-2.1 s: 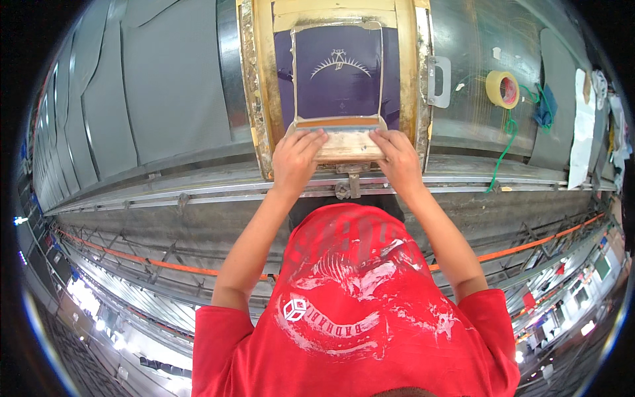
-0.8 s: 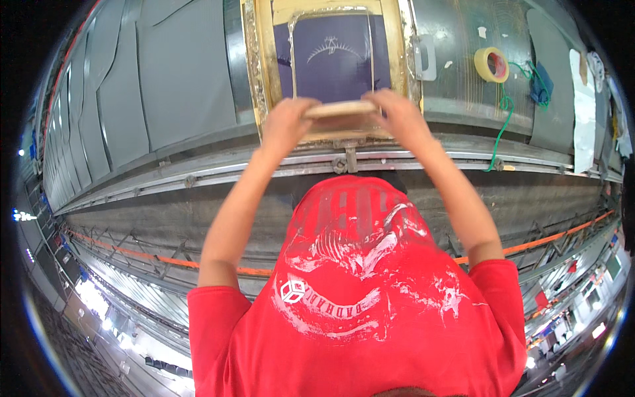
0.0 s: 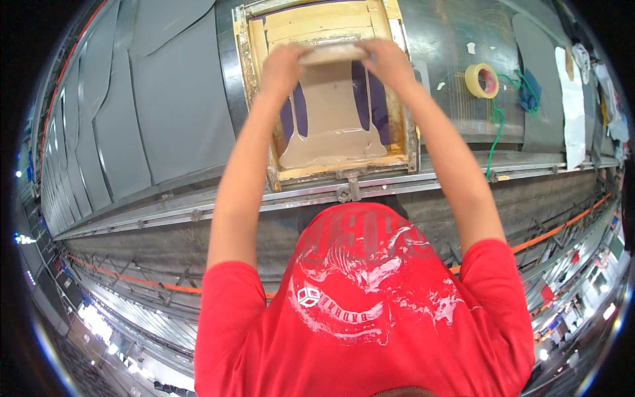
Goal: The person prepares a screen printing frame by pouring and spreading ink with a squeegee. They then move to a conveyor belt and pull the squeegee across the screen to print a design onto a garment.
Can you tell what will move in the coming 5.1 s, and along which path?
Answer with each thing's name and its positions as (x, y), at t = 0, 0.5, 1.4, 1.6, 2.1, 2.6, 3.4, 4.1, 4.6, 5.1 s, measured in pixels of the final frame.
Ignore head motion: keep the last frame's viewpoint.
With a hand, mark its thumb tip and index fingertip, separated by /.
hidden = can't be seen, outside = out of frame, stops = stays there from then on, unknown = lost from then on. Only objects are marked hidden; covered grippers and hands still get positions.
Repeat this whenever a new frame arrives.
wooden squeegee: (332, 55) (337, 124) (339, 135) (334, 131) (327, 127) (332, 161) (330, 80) (332, 48) (335, 127) (332, 129)
left hand: (301, 66)/(309, 53) (306, 132)/(314, 116) (313, 151)/(325, 132) (311, 149)/(320, 128) (302, 145)/(311, 126) (307, 170)/(320, 155) (301, 89)/(313, 75) (302, 57)/(311, 45) (305, 133)/(317, 119) (306, 140)/(316, 123)
right hand: (363, 61)/(359, 46) (396, 117)/(404, 98) (411, 48)/(408, 46) (404, 54)/(400, 52) (404, 59)/(401, 55) (402, 57)/(399, 53) (359, 90)/(352, 73) (359, 55)/(355, 42) (363, 138)/(358, 119) (407, 54)/(405, 50)

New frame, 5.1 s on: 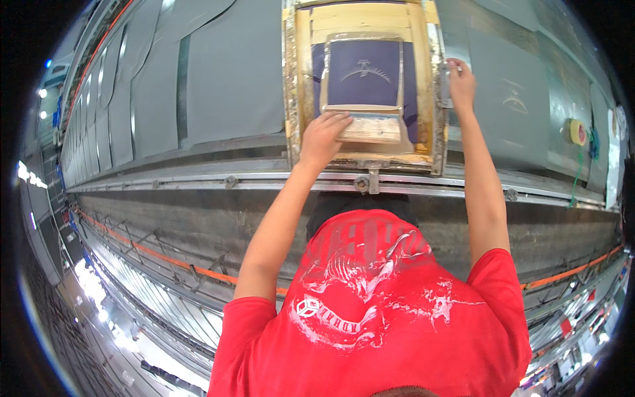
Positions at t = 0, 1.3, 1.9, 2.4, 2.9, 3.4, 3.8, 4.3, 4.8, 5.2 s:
wooden squeegee: (366, 129) (311, 161) (315, 56) (311, 121) (320, 78) (314, 127) (309, 129) (224, 140) (221, 161) (219, 95)
screen printing frame with purple stencil: (364, 74) (319, 90) (309, 84) (309, 84) (309, 84) (309, 84) (308, 82) (222, 99) (229, 99) (220, 101)
left hand: (337, 137)/(349, 119) (277, 167)/(293, 153) (287, 69)/(299, 56) (285, 126)/(296, 110) (293, 84)/(304, 72) (289, 136)/(298, 119) (287, 141)/(293, 123) (210, 153)/(213, 136) (208, 170)/(210, 157) (203, 107)/(208, 94)
right hand: (451, 62)/(450, 59) (394, 67)/(392, 65) (337, 66)/(338, 51) (339, 133)/(334, 111) (346, 88)/(341, 71) (377, 93)/(388, 84) (397, 56)/(399, 55) (280, 76)/(283, 75) (281, 74)/(286, 72) (255, 83)/(263, 70)

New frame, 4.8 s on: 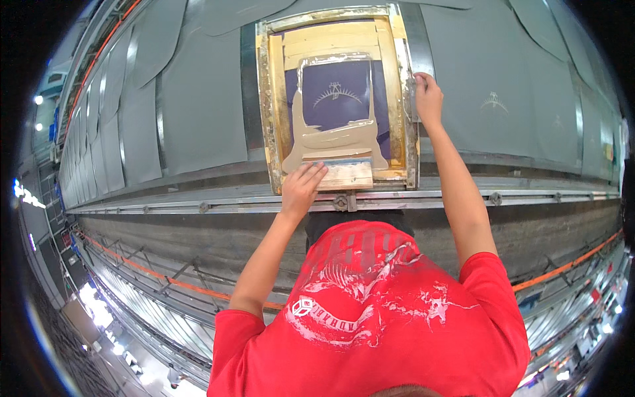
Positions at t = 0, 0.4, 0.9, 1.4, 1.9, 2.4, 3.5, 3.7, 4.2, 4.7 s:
wooden squeegee: (338, 174) (337, 90) (340, 128) (343, 67) (341, 144) (341, 150) (333, 150) (335, 86) (334, 135) (338, 76)
left hand: (314, 184)/(325, 167) (309, 102)/(320, 86) (315, 133)/(326, 118) (314, 75)/(325, 64) (315, 152)/(324, 137) (319, 165)/(327, 143) (307, 170)/(319, 151) (304, 96)/(315, 81) (307, 140)/(318, 124) (308, 84)/(320, 72)
right hand: (418, 80)/(416, 78) (401, 84)/(409, 72) (373, 139)/(367, 118) (371, 78)/(367, 64) (385, 130)/(393, 112) (425, 70)/(425, 70) (416, 83)/(416, 81) (384, 77)/(391, 62) (365, 145)/(359, 125) (368, 87)/(363, 71)

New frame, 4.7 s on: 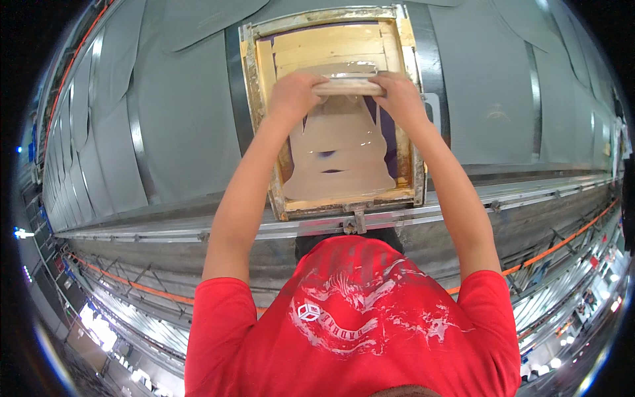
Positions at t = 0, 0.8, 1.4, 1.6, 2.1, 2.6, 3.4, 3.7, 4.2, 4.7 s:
wooden squeegee: (346, 86) (350, 165) (215, 187) (214, 188) (213, 179) (204, 133) (204, 135) (212, 184) (206, 189) (142, 201)
screen printing frame with purple stencil: (337, 109) (339, 106) (201, 138) (203, 139) (204, 139) (204, 139) (204, 139) (204, 139) (216, 127) (143, 159)
left hand: (314, 97)/(325, 82) (318, 178)/(330, 159) (203, 202)/(201, 185) (202, 204)/(201, 189) (198, 191)/(199, 177) (187, 148)/(193, 133) (188, 145)/(194, 131) (197, 191)/(199, 178) (195, 200)/(193, 185) (138, 212)/(135, 201)
right hand: (378, 99)/(373, 81) (433, 81)/(434, 76) (264, 111)/(266, 106) (267, 110)/(270, 104) (265, 111)/(274, 100) (226, 141)/(219, 126) (226, 142)/(220, 127) (231, 189)/(230, 169) (258, 98)/(265, 92) (159, 147)/(162, 141)

